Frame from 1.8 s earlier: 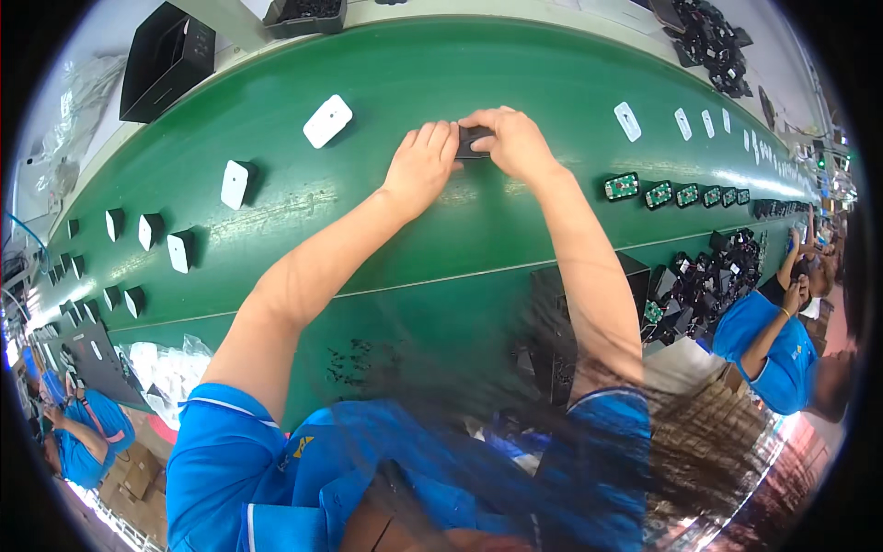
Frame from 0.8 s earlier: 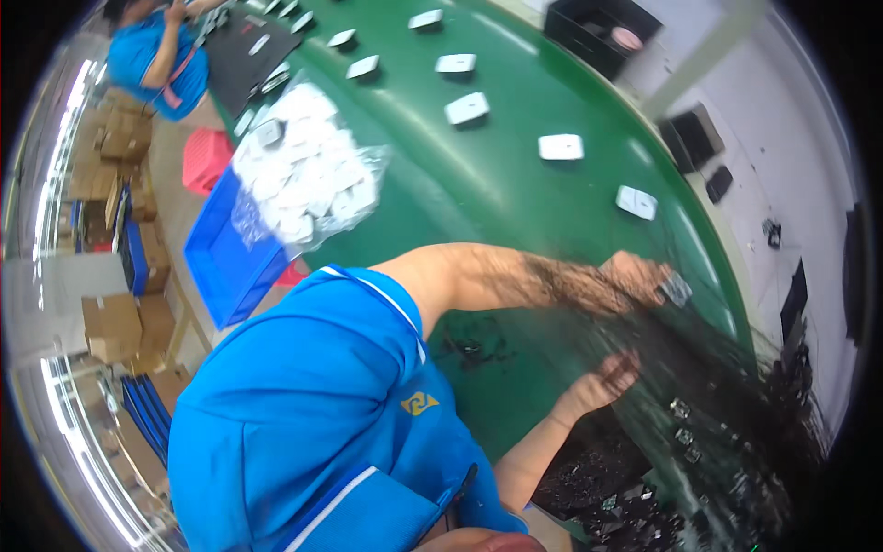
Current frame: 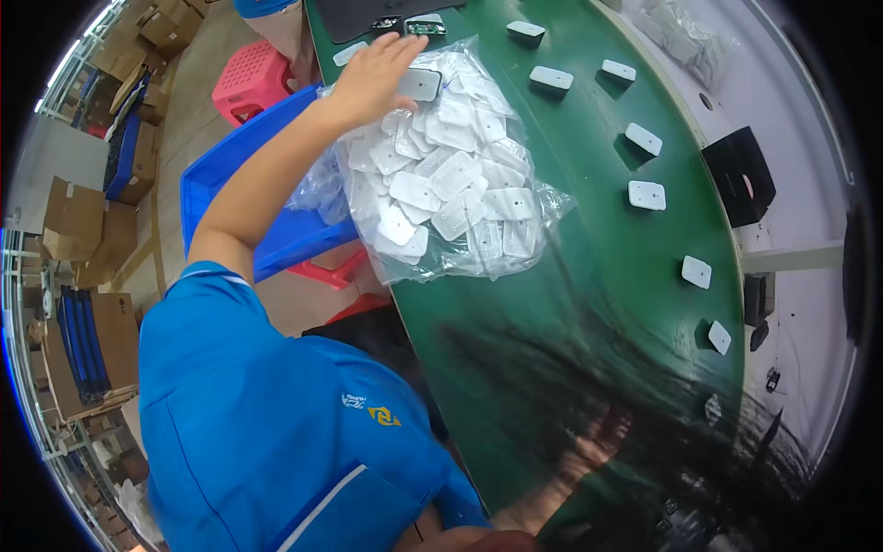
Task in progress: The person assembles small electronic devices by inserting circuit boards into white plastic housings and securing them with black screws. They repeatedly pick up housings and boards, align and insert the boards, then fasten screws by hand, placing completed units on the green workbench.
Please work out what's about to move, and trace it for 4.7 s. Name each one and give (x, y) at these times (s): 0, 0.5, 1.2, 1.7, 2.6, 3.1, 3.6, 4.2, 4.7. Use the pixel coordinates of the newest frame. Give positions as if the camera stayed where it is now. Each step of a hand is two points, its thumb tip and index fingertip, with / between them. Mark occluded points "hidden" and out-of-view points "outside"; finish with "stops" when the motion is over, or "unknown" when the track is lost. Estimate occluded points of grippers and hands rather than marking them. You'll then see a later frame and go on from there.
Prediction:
black housing with green circuit board: (421, 87) (474, 196) (493, 353) (491, 357) (486, 386) (489, 402) (484, 400) (482, 399) (501, 354)
white plastic cover: (418, 84) (469, 194) (495, 351) (492, 355) (486, 385) (486, 401) (487, 397) (486, 396) (520, 368)
left hand: (409, 95)/(424, 44) (460, 206)/(491, 174) (479, 343)/(518, 333) (471, 355)/(517, 338) (493, 355)/(510, 355) (497, 369)/(504, 369) (492, 382)/(503, 374) (495, 383)/(506, 375) (521, 364)/(512, 358)
right hand: (600, 413)/(604, 403) (495, 383)/(520, 370) (499, 349)/(523, 346) (502, 347)/(520, 348) (496, 379)/(518, 375) (496, 392)/(515, 384) (504, 403)/(520, 388) (476, 399)/(505, 389) (515, 378)/(528, 366)

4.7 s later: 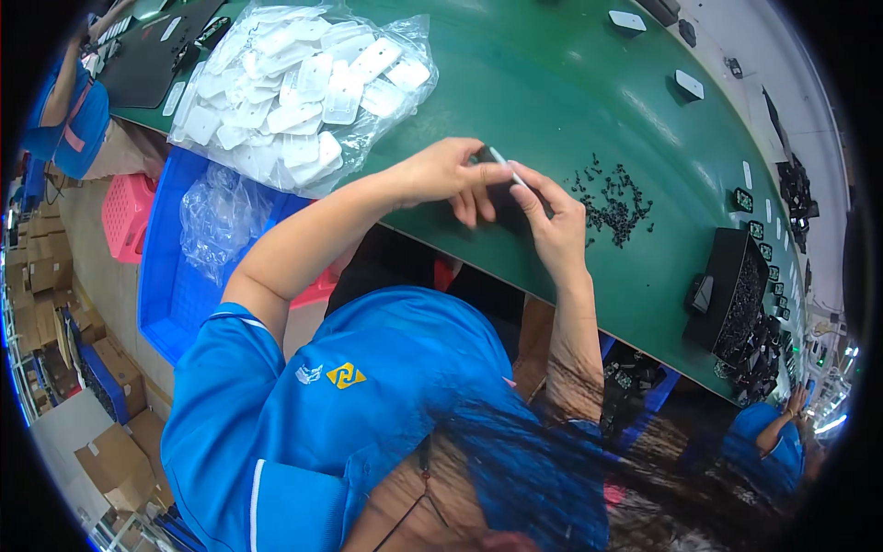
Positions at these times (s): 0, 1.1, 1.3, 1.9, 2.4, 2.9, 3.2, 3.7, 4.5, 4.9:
black housing with green circuit board: (476, 166) (470, 149) (464, 159) (453, 144) (442, 156) (451, 152) (450, 153) (469, 179) (467, 228) (511, 273)
white plastic cover: (506, 167) (541, 159) (539, 173) (532, 182) (522, 199) (516, 180) (525, 166) (511, 158) stops
left hand: (506, 168)/(496, 177) (462, 173)/(478, 126) (452, 188)/(467, 136) (433, 152)/(433, 126) (421, 175)/(421, 139) (435, 178)/(436, 130) (433, 179)/(431, 136) (454, 211)/(458, 157) (458, 258)/(465, 205) (479, 294)/(519, 244)
right hand: (515, 186)/(516, 169) (557, 160)/(537, 155) (544, 178)/(534, 166) (536, 189)/(526, 176) (527, 195)/(520, 188) (520, 180)/(533, 171) (525, 172)/(542, 160) (475, 191)/(485, 175) (486, 239)/(480, 219) (540, 297)/(489, 254)

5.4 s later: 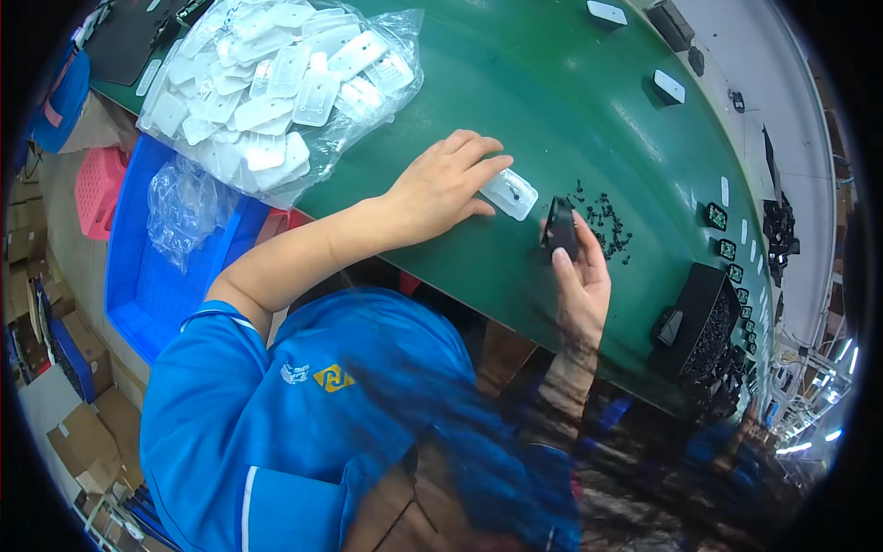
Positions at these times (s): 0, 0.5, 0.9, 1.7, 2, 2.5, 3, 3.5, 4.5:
black housing with green circuit board: (560, 230) (512, 193) (510, 195) (527, 171) (518, 184) (560, 81) (529, 19) outside outside
white plastic cover: (508, 192) (496, 197) (507, 193) (525, 186) (517, 185) (560, 78) (529, 10) outside outside
left hand: (483, 206)/(510, 162) (467, 190)/(505, 166) (457, 196)/(502, 182) (515, 171)/(512, 166) (509, 182)/(503, 167) (554, 74)/(539, 69) (518, 11)/(493, 16) outside (313, 85)/(307, 66)
right hand: (558, 250)/(570, 215) (523, 214)/(530, 177) (522, 213)/(520, 176) (534, 188)/(543, 154) (527, 189)/(535, 163) (597, 178)/(615, 158) (636, 264)/(633, 250) (554, 221)/(573, 213) (590, 206)/(592, 206)

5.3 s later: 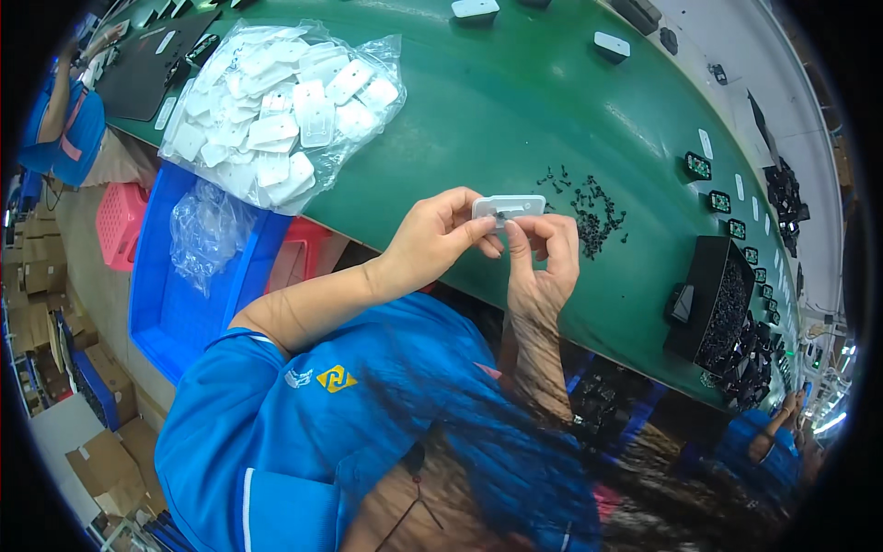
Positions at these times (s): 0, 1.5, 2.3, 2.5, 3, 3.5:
white plastic cover: (508, 208) (497, 226) (489, 115) (480, 112) stops
white plastic cover: hidden hidden hidden hidden (323, 119) (382, 152)
small black screw: (499, 215) hidden hidden (474, 105) stops
small black screw: hidden hidden hidden hidden (526, 179) (475, 186)
left hand: (489, 221)/(496, 217) (477, 232)/(485, 226) (467, 99)/(472, 87) (443, 102)/(453, 87) (322, 128)/(307, 101) (374, 157)/(378, 140)
right hand: (505, 226)/(518, 228) (494, 232)/(511, 236) (556, 172)/(565, 173) (558, 168)/(566, 170) (533, 174)/(532, 172) (485, 188)/(486, 186)

